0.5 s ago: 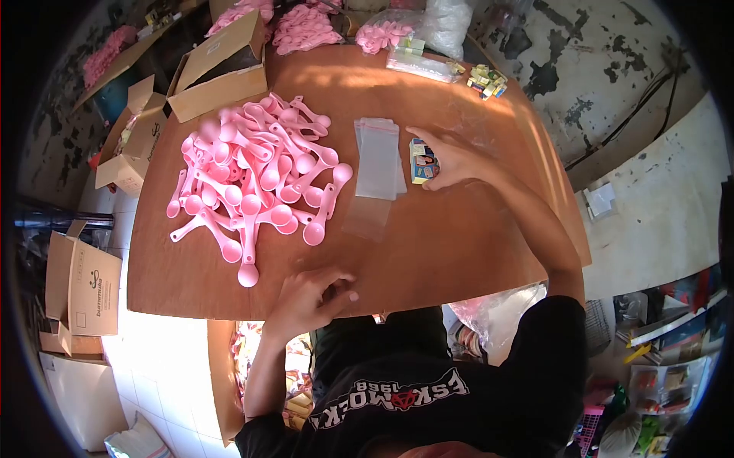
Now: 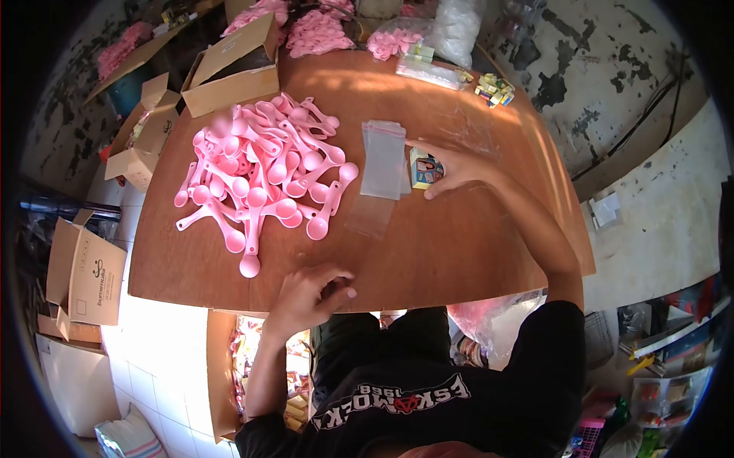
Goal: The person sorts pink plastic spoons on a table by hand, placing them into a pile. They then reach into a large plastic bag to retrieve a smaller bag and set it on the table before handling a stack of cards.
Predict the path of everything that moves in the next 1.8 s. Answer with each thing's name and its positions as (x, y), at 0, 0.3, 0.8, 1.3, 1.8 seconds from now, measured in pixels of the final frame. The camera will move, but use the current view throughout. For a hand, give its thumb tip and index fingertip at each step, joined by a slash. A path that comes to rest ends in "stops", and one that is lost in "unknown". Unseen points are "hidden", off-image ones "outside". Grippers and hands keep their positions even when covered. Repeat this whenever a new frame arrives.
left hand: (351, 293)/(347, 277) (350, 294)/(348, 279) (347, 291)/(347, 276) (345, 275)/(344, 266) (351, 275)/(349, 265)
right hand: (432, 196)/(408, 142) (428, 194)/(414, 147) (487, 115)/(502, 98) (471, 86)/(501, 78) (413, 171)/(408, 157)

